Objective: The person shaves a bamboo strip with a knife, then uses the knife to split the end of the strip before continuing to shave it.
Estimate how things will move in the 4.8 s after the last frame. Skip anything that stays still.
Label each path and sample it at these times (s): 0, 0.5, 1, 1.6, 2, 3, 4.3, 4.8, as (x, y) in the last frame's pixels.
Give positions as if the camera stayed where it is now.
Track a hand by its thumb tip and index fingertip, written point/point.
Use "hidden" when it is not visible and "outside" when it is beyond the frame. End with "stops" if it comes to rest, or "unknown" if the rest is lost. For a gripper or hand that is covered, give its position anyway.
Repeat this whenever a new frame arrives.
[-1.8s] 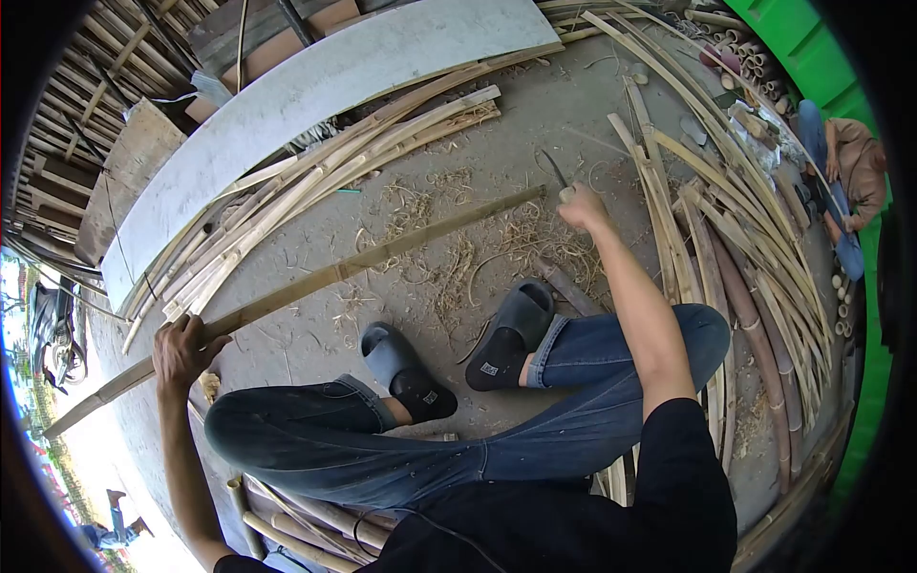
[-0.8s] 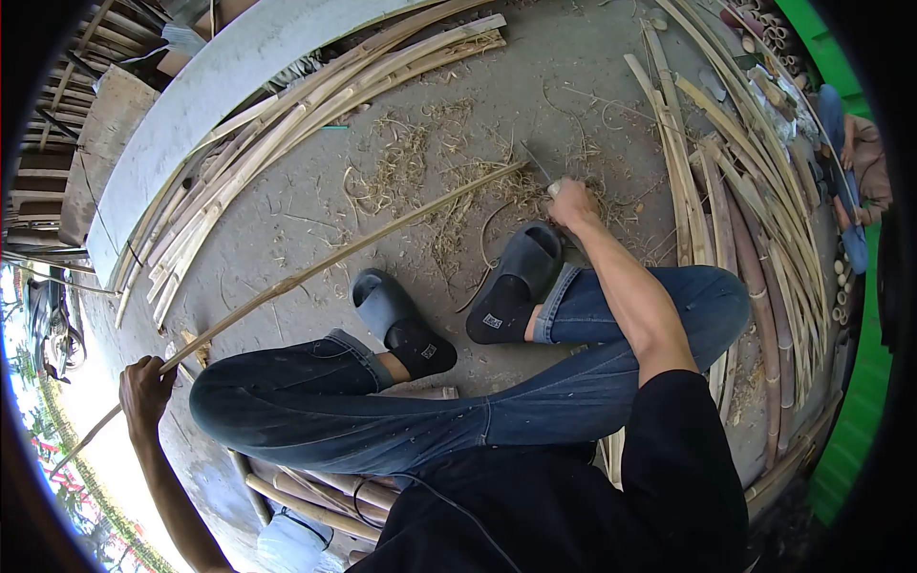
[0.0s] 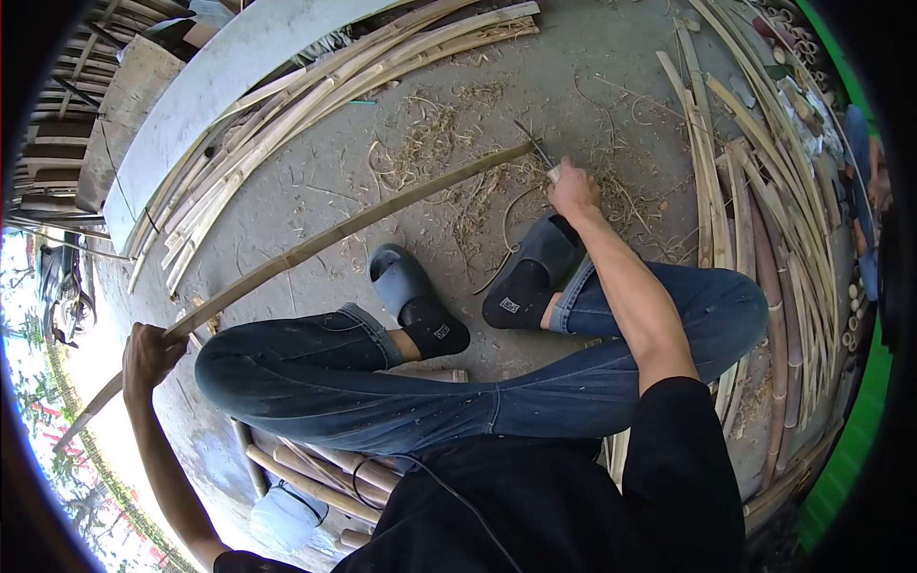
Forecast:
curved knife with wooden handle: (549, 165) (554, 165) (540, 176) (543, 175) (536, 153) (448, 132) (507, 178) (507, 165)
long yellow-green bamboo strip: (287, 261) (300, 252) (293, 253) (284, 262) (273, 231) (195, 232) (264, 224) (270, 220)
left hand: (178, 340)/(171, 341) (179, 338)/(172, 340) (166, 334)/(159, 338) (162, 340)/(143, 341) (166, 305)/(153, 278) unknown
right hand: (552, 186)/(564, 169) (553, 189)/(565, 171) (548, 200)/(555, 176) (557, 199)/(561, 180) (538, 195)/(551, 153) (412, 181)/(446, 156) (498, 197)/(523, 183) (500, 183)/(523, 171)

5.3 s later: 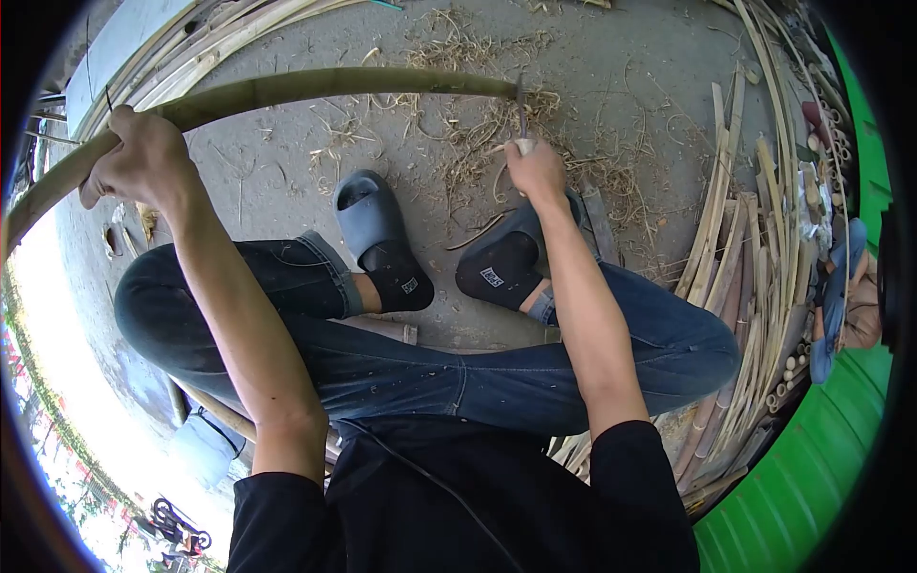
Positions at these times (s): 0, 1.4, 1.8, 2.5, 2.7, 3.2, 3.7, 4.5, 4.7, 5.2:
curved knife with wooden handle: (523, 132) (558, 122) (529, 104) (521, 128) (552, 121) (539, 116) (542, 121) (539, 113) (526, 127) (531, 123)
long yellow-green bamboo strip: (236, 97) (222, 106) (223, 136) (237, 132) (227, 148) (225, 171) (210, 178) (217, 184) (205, 193) (194, 223)
left hand: (120, 114)/(100, 184) (122, 115)/(102, 156) (106, 135)/(110, 137) (126, 195)/(123, 146) (139, 200)/(134, 157) (157, 199)/(117, 171) (151, 188)/(97, 173) (165, 177)/(73, 157) (163, 195)/(59, 177) (178, 236)/(46, 231)
right hand: (509, 146)/(533, 145) (572, 141)/(585, 121) (532, 111)/(539, 96) (531, 131)/(541, 111) (565, 127)/(573, 106) (535, 131)/(542, 106) (549, 128)/(554, 103) (546, 128)/(550, 108) (528, 139)/(530, 123) (535, 138)/(538, 123)

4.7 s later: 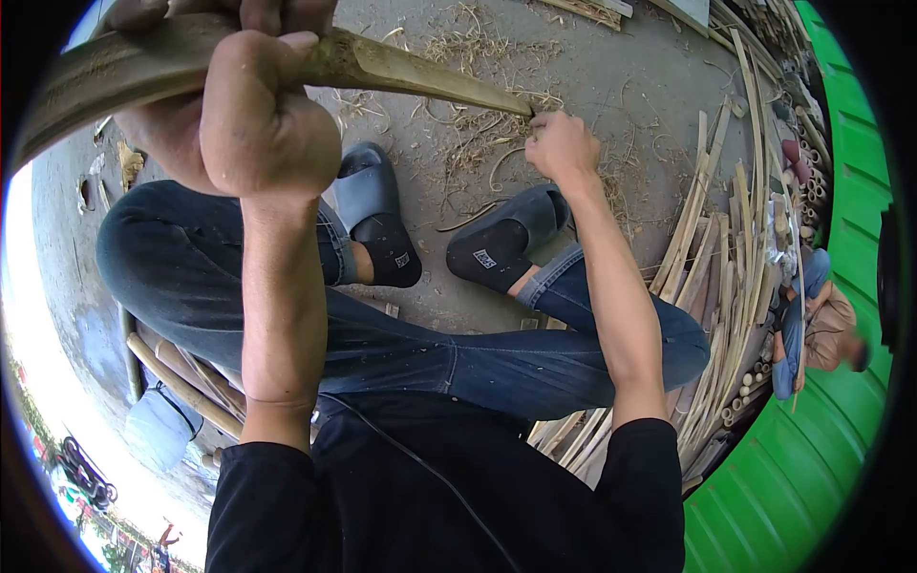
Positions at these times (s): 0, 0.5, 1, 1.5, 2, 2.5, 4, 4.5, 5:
curved knife with wooden handle: (540, 122) (543, 119) (560, 116) (539, 166) (508, 110) (509, 103) (528, 115) (517, 104) (515, 102)
long yellow-green bamboo strip: (344, 60) (386, 58) (368, 61) (306, 89) (291, 42) (272, 42) (299, 51) (310, 59) (284, 63)
left hand: (269, 55)/outside (301, 88)/outside (261, 79)/outside (64, 120)/(105, 130) (92, 39)/(104, 92) unknown
right hand: (542, 132)/(543, 119) (546, 133)/(549, 121) (570, 116)/(571, 109) (542, 197)/(561, 181) (503, 135)/(527, 125) (503, 122)/(518, 116) (531, 140)/(543, 128) (517, 130)/(526, 123) (508, 131)/(515, 129)

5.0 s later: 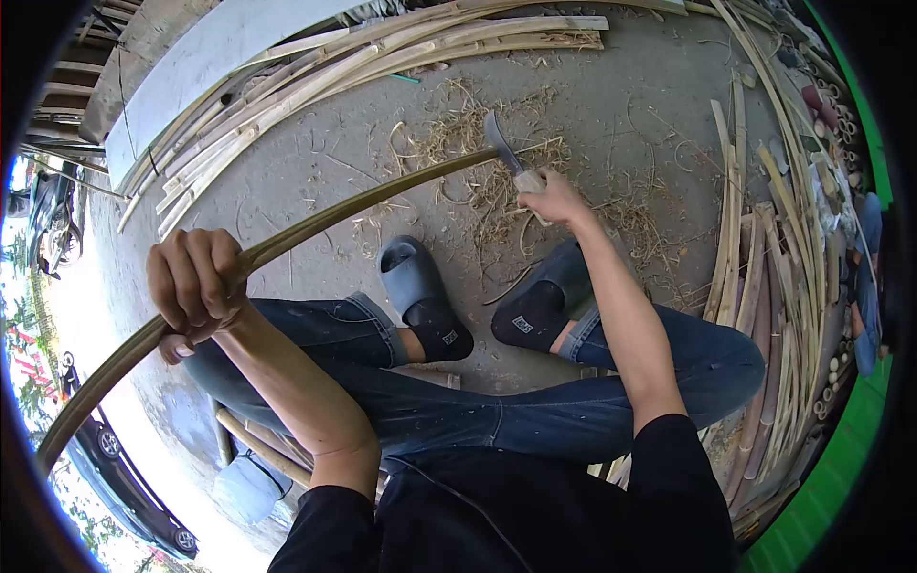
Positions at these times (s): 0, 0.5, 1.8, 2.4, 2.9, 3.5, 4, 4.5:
curved knife with wooden handle: (517, 168) (503, 181) (498, 182) (529, 166) (519, 168) (526, 180) (540, 229) (545, 187)
long yellow-green bamboo strip: (272, 246) (269, 237) (282, 246) (285, 284) (293, 269) (248, 259) (251, 245) (262, 283)
left hand: (189, 342)/(180, 323) (173, 318)/(178, 309) (189, 338)/(180, 321) (210, 426)/(216, 382) (211, 409)/(222, 384) (147, 332)/(175, 315) (115, 279)/(152, 304) (119, 340)/(135, 354)
right hand: (516, 200)/(527, 192) (492, 205)/(503, 203) (491, 211)/(499, 208) (538, 194)/(548, 160) (539, 193)/(537, 171) (540, 207)/(544, 175) (548, 255)/(554, 239) (537, 212)/(556, 202)

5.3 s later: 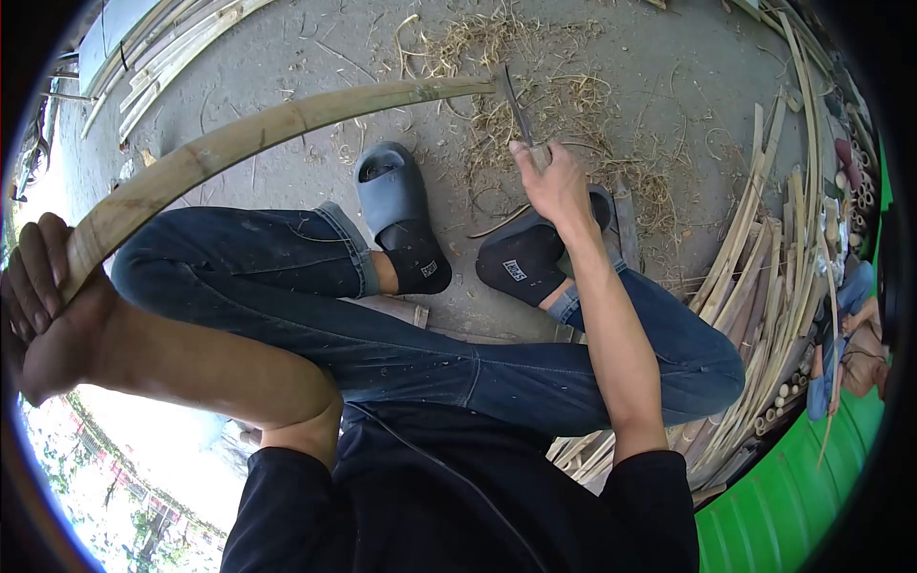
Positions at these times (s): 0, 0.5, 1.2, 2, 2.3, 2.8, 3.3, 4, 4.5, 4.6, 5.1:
curved knife with wooden handle: (527, 138) (503, 114) (502, 123) (495, 123) (505, 119) (607, 114) (611, 121) (615, 129) stops
long yellow-green bamboo strip: (208, 153) (205, 146) (216, 137) (220, 160) (229, 148) (116, 155) hidden hidden (803, 342) hidden hidden
right hand: (515, 147)/(547, 151) (487, 117)/(515, 126) (493, 131)/(516, 139) (495, 135)/(516, 140) (501, 133)/(523, 138) (597, 126)/(639, 106) unknown

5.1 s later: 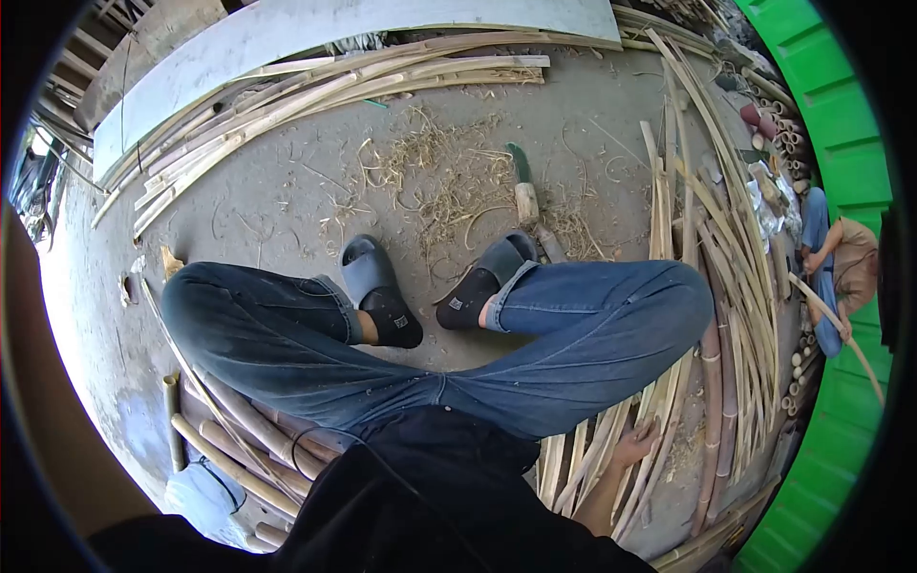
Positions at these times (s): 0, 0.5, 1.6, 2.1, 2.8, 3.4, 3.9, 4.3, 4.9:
curved knife with wooden handle: (524, 188) (524, 188) (524, 188) (524, 182) (538, 175) (701, 52) (480, 106) (447, 88) (461, 206)
weathered gray-brown bamboo strip: hidden hidden hidden (391, 46) (429, 58) (361, 0) (272, 66) (252, 70) (313, 155)
right hand: (646, 425)/(660, 417) (697, 435)/(710, 434) unknown

